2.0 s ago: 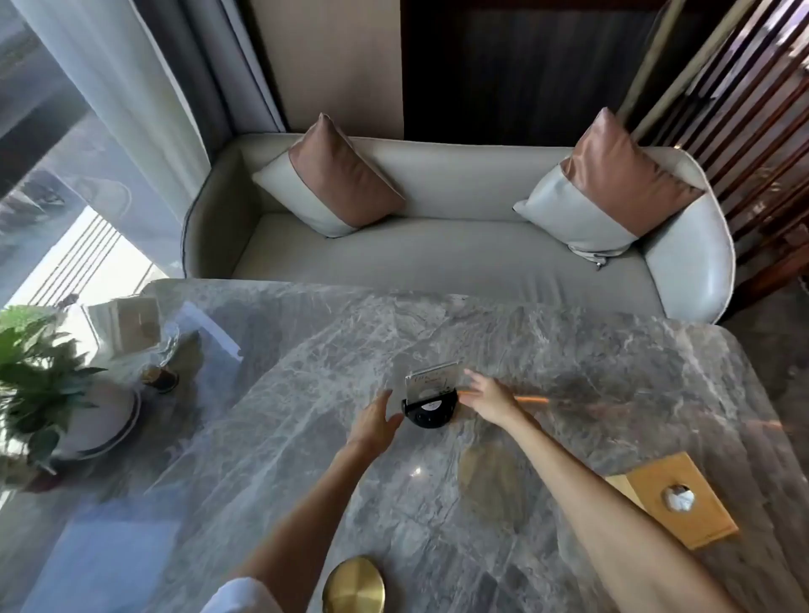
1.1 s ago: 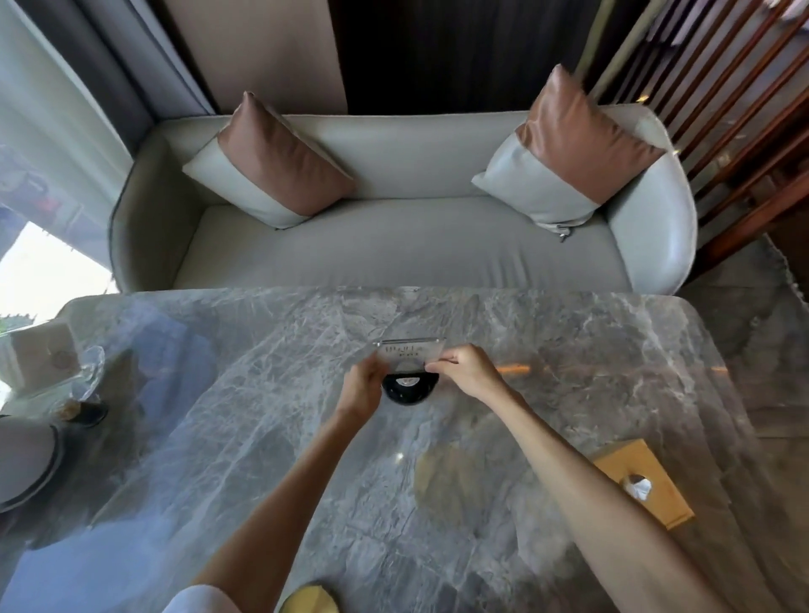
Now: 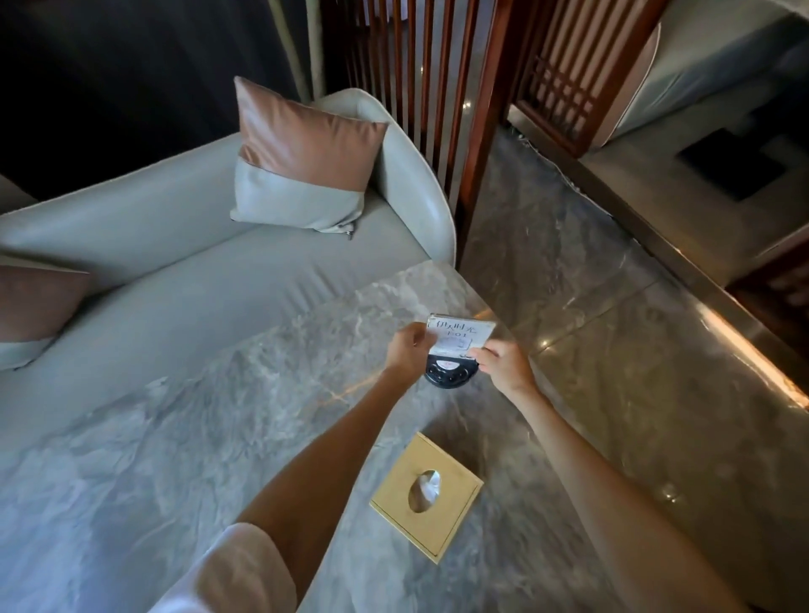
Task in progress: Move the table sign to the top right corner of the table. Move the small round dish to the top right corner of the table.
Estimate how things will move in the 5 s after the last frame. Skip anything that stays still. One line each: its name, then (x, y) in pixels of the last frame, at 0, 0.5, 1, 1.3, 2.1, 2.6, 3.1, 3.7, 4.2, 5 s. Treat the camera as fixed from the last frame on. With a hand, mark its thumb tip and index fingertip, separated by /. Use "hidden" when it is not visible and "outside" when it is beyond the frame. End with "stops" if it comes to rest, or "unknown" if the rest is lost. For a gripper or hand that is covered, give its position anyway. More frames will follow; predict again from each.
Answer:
small round gold dish: outside outside outside outside outside outside (549, 583) (543, 468) (540, 468) (545, 463)
left hand: (430, 335)/(432, 336) (398, 371)/(393, 352) (170, 563)/(171, 537) outside outside outside (535, 611)/(524, 591) (540, 502)/(522, 482) (534, 501)/(516, 486) outside
right hand: (470, 353)/(469, 356) (479, 367)/(482, 348) (272, 535)/(282, 508) outside outside outside (589, 591)/(581, 559) (571, 451)/(551, 438) (561, 448)/(547, 432) outside

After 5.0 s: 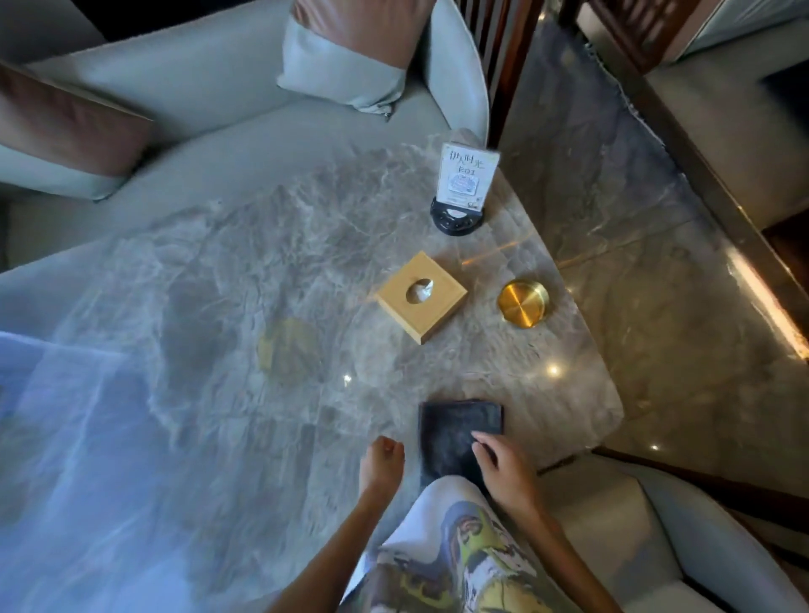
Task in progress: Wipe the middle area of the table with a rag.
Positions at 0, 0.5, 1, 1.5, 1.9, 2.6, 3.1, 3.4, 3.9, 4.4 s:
dark grey rag: (458, 439) (458, 439) (459, 434) (468, 430) (376, 416) (266, 410) (326, 281) (309, 262) (279, 288) (260, 322)
left hand: (396, 454)/(398, 469) (389, 483)/(395, 491) (429, 452)/(418, 454) (466, 465)/(462, 467) (395, 440)/(396, 436) (260, 445)/(279, 433) (182, 372)/(178, 347) (191, 374)/(172, 347) (190, 372)/(179, 345) (192, 372)/(187, 346)
right hand: (477, 446)/(471, 437) (493, 514)/(506, 486) (475, 465)/(473, 434) (476, 413)/(453, 426) (397, 401)/(369, 429) (284, 398)/(259, 411) (299, 262)/(331, 262) (295, 252)/(302, 279) (270, 284)/(301, 290) (261, 321)/(287, 326)

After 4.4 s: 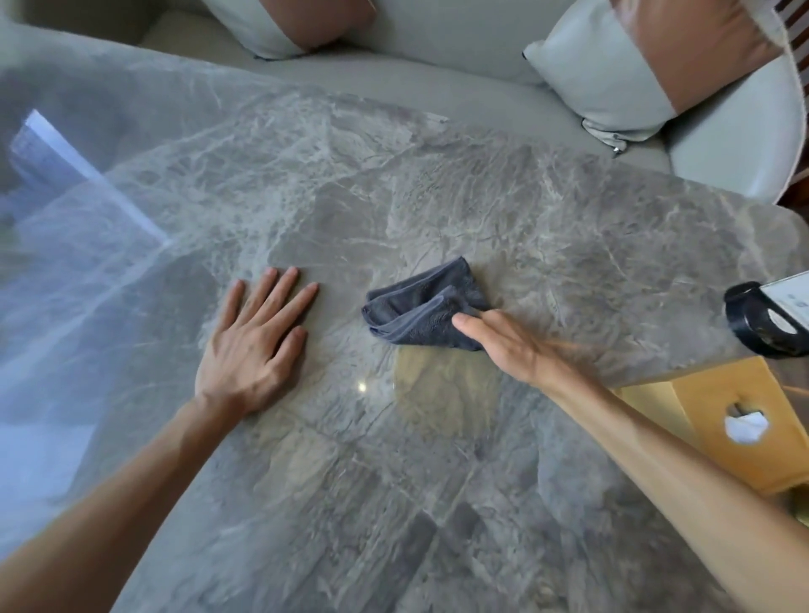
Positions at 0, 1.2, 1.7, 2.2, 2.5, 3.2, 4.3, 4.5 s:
dark grey rag: (427, 308) (450, 358) (466, 381) (450, 395) (437, 391) (420, 375) (410, 418) (499, 331)
right hand: (453, 314)/(478, 342) (482, 359)/(508, 390) (490, 395)/(465, 410) (460, 418)/(443, 404) (405, 392)/(445, 386) (370, 339)/(423, 323) (347, 449)/(364, 395) (444, 327)/(470, 296)

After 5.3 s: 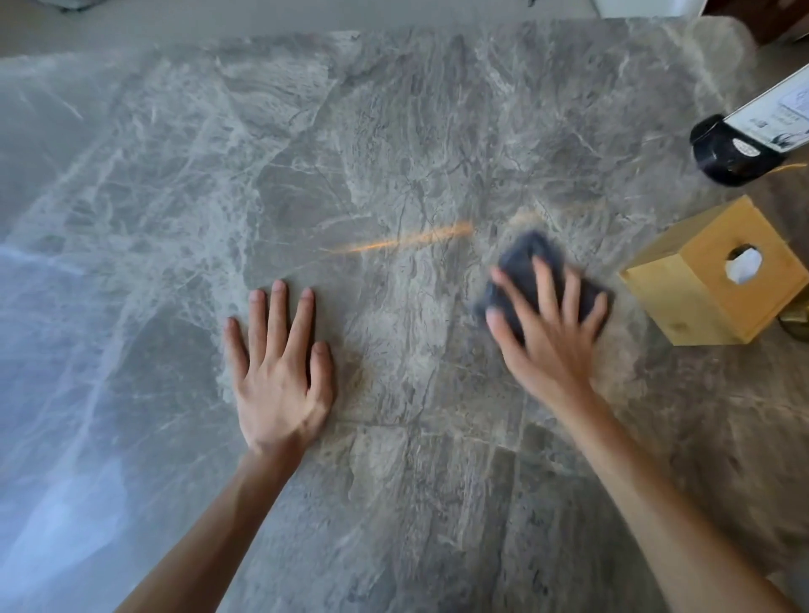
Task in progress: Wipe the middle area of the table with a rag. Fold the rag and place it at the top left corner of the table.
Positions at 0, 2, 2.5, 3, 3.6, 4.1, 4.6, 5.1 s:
dark grey rag: (541, 291) (430, 517) outside outside outside outside outside outside
left hand: (315, 342)/(300, 291) (534, 604)/(531, 542) outside outside outside outside outside outside

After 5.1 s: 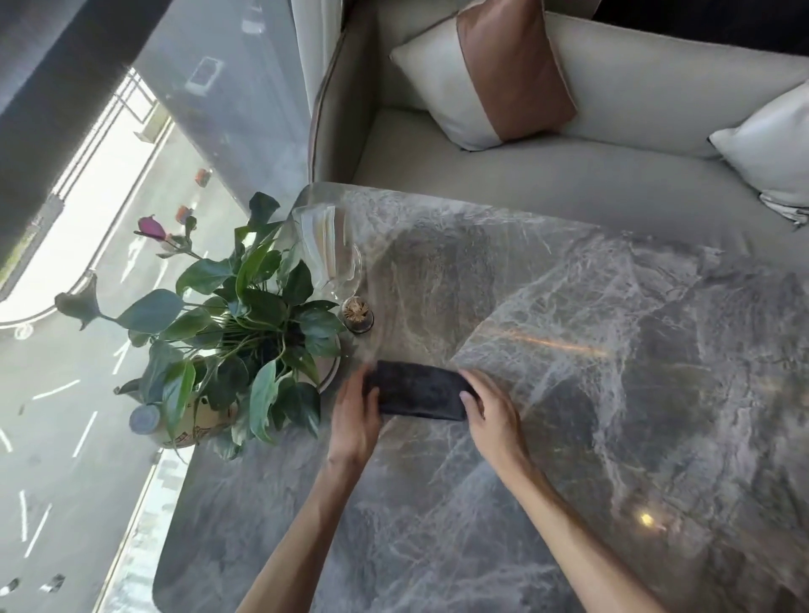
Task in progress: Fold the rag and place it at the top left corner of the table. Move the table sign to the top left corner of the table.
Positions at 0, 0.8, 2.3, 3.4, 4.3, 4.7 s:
dark grey rag: (418, 391) (385, 393) stops
left hand: (374, 388)/(370, 367) (378, 427)/(372, 435) (675, 549)/(640, 525) outside outside outside
right hand: (463, 394)/(459, 369) (387, 348)/(365, 339) outside/(796, 591) outside outside outside

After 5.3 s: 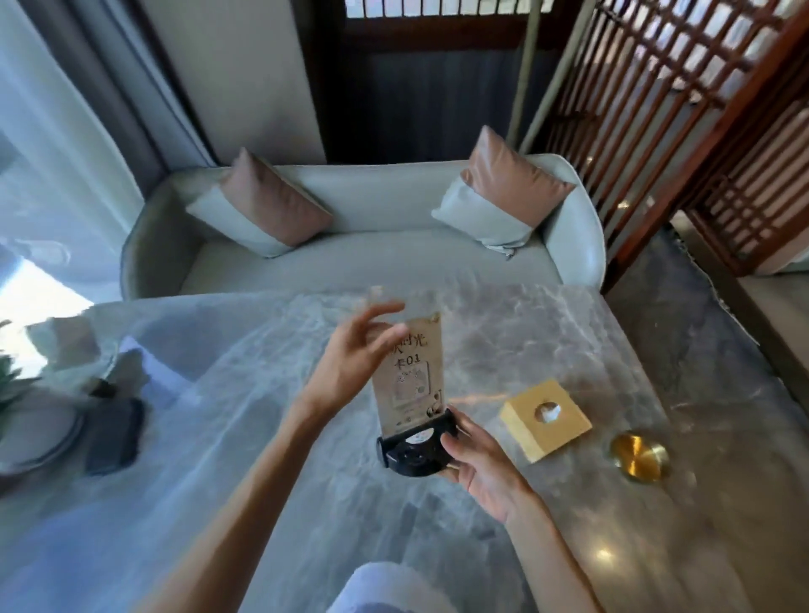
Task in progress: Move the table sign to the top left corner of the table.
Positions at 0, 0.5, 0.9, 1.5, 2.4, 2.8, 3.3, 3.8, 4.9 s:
table sign with black base: (411, 394) (314, 457) (220, 499) outside outside outside outside outside outside
left hand: (404, 328)/(405, 309) (285, 465)/(300, 452) (188, 500)/(207, 486) outside outside outside outside outside outside
right hand: (438, 441)/(429, 413) (349, 500)/(337, 476) (244, 446)/(243, 417) outside outside outside outside outside (23, 541)/(21, 537)

